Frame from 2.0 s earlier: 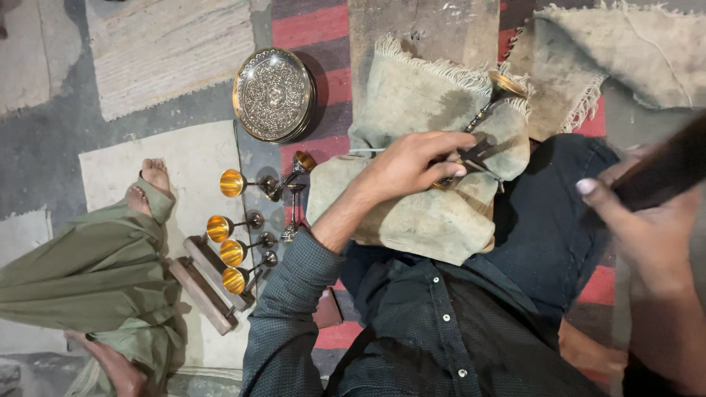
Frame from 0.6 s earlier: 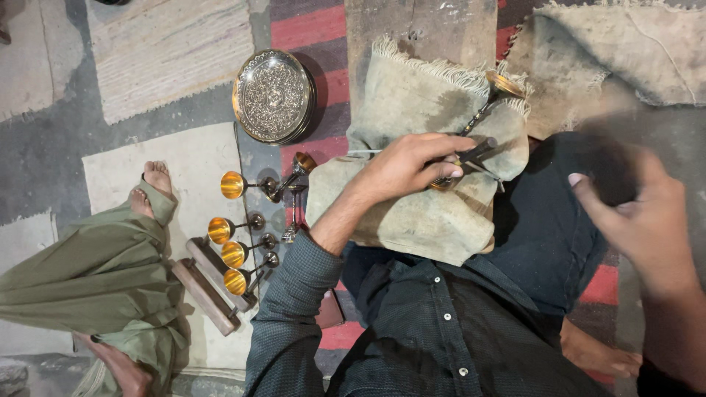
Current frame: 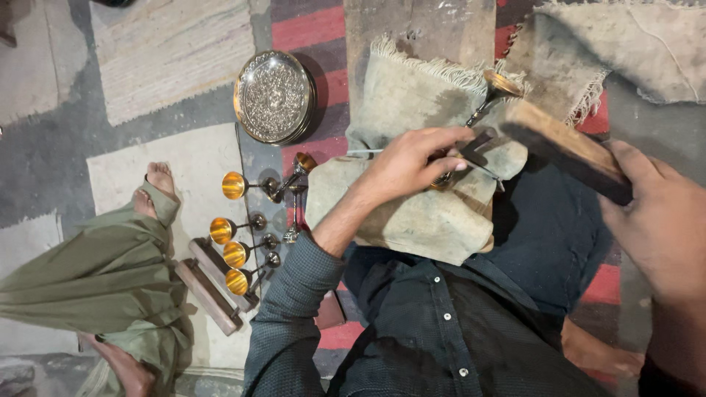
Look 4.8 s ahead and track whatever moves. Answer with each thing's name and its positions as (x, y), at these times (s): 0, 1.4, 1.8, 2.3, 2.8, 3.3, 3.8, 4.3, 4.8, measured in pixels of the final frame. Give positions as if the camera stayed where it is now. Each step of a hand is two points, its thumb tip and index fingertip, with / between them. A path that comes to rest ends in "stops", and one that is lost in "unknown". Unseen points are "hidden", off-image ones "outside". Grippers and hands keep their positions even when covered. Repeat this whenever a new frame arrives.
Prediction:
wooden striking block: (568, 149) (572, 157) (584, 171) (648, 161) (592, 157) (568, 38) (608, 131) (631, 150) (564, 160)
dark-handled engraving chisel: (473, 144) (491, 148) (492, 147) (494, 146) (483, 115) (431, 124) (473, 135) (488, 139) (489, 141)
left hand: (464, 166)/(472, 133) (472, 170)/(488, 138) (471, 171)/(489, 137) (473, 170)/(491, 136) (470, 142)/(483, 102) (428, 158)/(433, 119) (459, 161)/(480, 127) (465, 161)/(487, 130) (467, 165)/(494, 132)
right hand: (594, 192)/(613, 148) (564, 193)/(595, 165) (566, 194)/(597, 174) (573, 202)/(605, 169) (575, 192)/(606, 156) (509, 85)/(552, 51) (560, 182)/(606, 145) (567, 190)/(604, 168) (566, 197)/(600, 167)

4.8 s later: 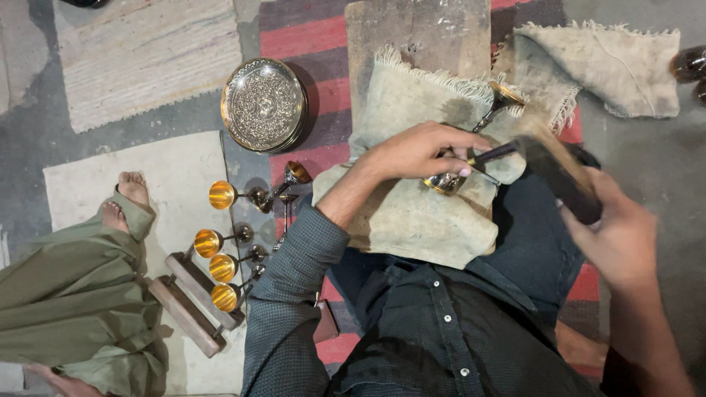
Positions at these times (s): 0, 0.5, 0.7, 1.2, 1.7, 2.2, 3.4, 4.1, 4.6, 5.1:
wooden striking block: (557, 171) (640, 173) (647, 176) (654, 186) (578, 182) (594, 191) (650, 178) (604, 176) (670, 176) (574, 160)
dark-handled engraving chisel: (493, 153) (496, 155) (497, 153) (502, 152) (489, 160) (494, 162) (500, 165) (486, 140) (493, 156) (491, 157)
left hand: (473, 175)/(497, 144) (472, 174)/(497, 146) (471, 173)/(494, 147) (479, 170)/(500, 144) (471, 180)/(489, 150) (472, 178)/(493, 152) (476, 181)/(498, 158) (478, 169)/(484, 136) (482, 180)/(488, 148) (481, 181)/(487, 149)
right hand: (560, 206)/(590, 178) (565, 206)/(594, 184) (569, 204)/(598, 193) (584, 201)/(606, 196) (578, 227)/(610, 191) (576, 217)/(604, 180) (587, 214)/(621, 195) (600, 216)/(634, 180) (618, 192)/(642, 158) (605, 189)/(630, 162)

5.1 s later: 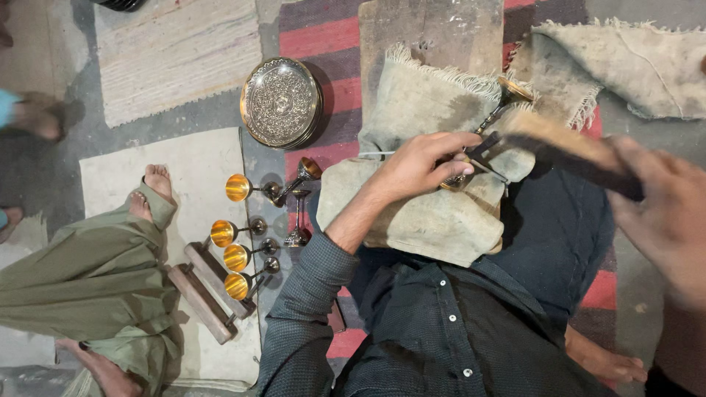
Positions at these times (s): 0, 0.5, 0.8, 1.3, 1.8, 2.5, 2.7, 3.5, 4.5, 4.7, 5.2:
wooden striking block: (574, 152) (625, 144) (567, 153) (636, 132) (578, 149) (577, 121) (565, 121) (558, 125) (568, 122) (588, 134) (588, 190)
dark-handled engraving chisel: (482, 147) (483, 147) (481, 150) (485, 147) (485, 143) (467, 140) (467, 140) (469, 141) (470, 136) (438, 124) (477, 164)
left hand: (472, 171)/(479, 139) (472, 170)/(481, 138) (472, 171)/(483, 138) (472, 171)/(486, 139) (473, 165)/(484, 134) (470, 162)/(462, 131) (470, 163)/(463, 132) (469, 164)/(467, 131) (469, 160)/(462, 131) (451, 146)/(435, 118) (462, 178)/(481, 151)
right hand: (606, 183)/(633, 154) (586, 179)/(618, 152) (596, 186)/(617, 156) (586, 179)/(615, 153) (604, 184)/(618, 155) (633, 142)/(644, 113) (617, 139)/(622, 96) (591, 156)/(592, 102) (620, 140)/(631, 91) (614, 174)/(633, 132) (572, 238)/(598, 205)

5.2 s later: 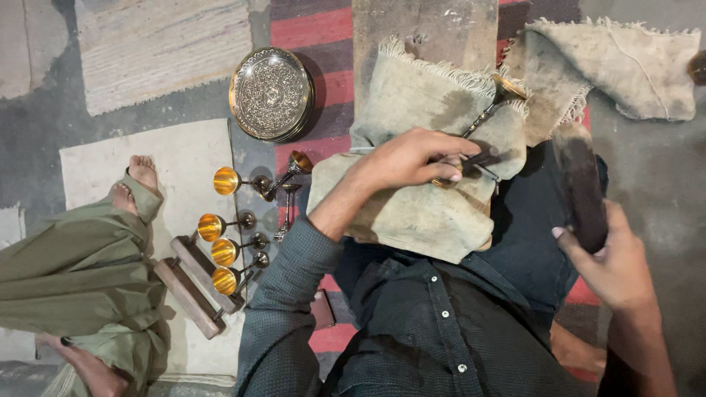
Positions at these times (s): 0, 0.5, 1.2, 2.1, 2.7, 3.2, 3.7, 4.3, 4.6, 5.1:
wooden striking block: (580, 187) (557, 175) (598, 150) (557, 143) (554, 131) (571, 111) (540, 132) (535, 132) (561, 102) (566, 98)
dark-handled engraving chisel: (473, 161) (475, 160) (471, 156) (464, 150) (458, 149) (458, 147) (456, 146) (450, 143) (449, 139) (447, 138)
left hand: (458, 174)/(477, 148) (458, 180)/(478, 149) (452, 169)/(475, 145) (452, 170)/(469, 143) (449, 171)/(462, 139) (448, 172)/(461, 141) (448, 172)/(459, 144) (446, 171)/(456, 146) (445, 168)/(457, 144) (443, 165)/(455, 146)
right hand: (563, 235)/(589, 202) (572, 216)/(601, 168) (579, 199)/(602, 146) (574, 182)/(591, 122) (575, 168)/(585, 113) (579, 174)/(576, 127) (590, 173)/(585, 123) (575, 159)/(571, 110) (570, 143)/(575, 87) (575, 149)/(561, 101)

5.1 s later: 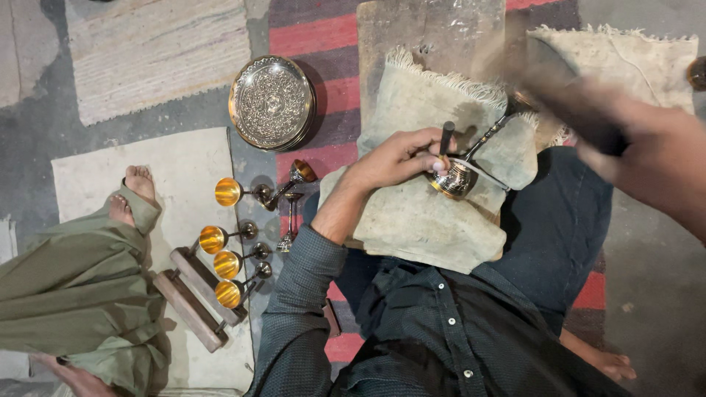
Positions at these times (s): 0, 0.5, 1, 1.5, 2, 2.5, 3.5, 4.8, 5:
wooden striking block: (563, 99) (597, 158) (630, 185) (577, 175) (617, 157) (580, 173) (575, 156) (614, 138) (631, 113)
dark-handled engraving chisel: (446, 140) (466, 119) (513, 148) (509, 147) (508, 145) (505, 144) (497, 140) (489, 138) (487, 137)
left hand: (443, 167)/(454, 148) (466, 151)/(471, 124) (492, 171)/(513, 145) (488, 172)/(509, 145) (487, 170)/(510, 143) (484, 169)/(509, 143) (475, 166)/(498, 138) (470, 165)/(492, 140) (470, 163)/(494, 145)
right hand: (572, 150)/(558, 103) (592, 210)/(620, 156) (570, 224)/(599, 195) (573, 213)/(596, 187) (573, 208)/(599, 187) (579, 207)/(605, 180) (582, 192)/(604, 163) (590, 188)/(612, 148) (596, 185)/(620, 148)

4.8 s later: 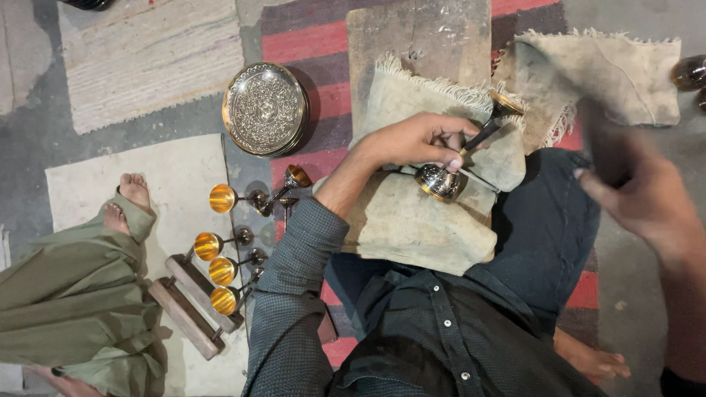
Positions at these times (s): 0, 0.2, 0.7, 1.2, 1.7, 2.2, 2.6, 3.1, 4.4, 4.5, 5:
wooden striking block: (601, 135) (616, 111) (579, 138) (552, 140) (544, 181) (509, 69) (547, 191) (567, 192) (619, 193) (573, 199) (638, 212)
dark-handled engraving chisel: (480, 137) (478, 136) (473, 136) (465, 137) (408, 125) (434, 142) (476, 159) (481, 168) (483, 170) (484, 168) (491, 172)
left hand: (461, 164)/(483, 139) (461, 162)/(485, 143) (456, 161)/(478, 143) (450, 160)/(469, 145) (414, 154)/(417, 133) (439, 175)/(441, 148) (460, 183)/(475, 157) (461, 186)/(480, 160) (460, 182)/(483, 162) (459, 181)/(482, 161) (466, 183)/(489, 164)
right hand: (579, 184)/(599, 144) (585, 181)/(607, 144) (583, 182)/(607, 138) (579, 175)/(603, 141) (537, 215)/(556, 181) (497, 109)/(529, 87) (527, 222)/(560, 196) (557, 226)/(594, 196) (563, 227)/(588, 202) (563, 225)/(592, 205) (568, 235)/(596, 224)

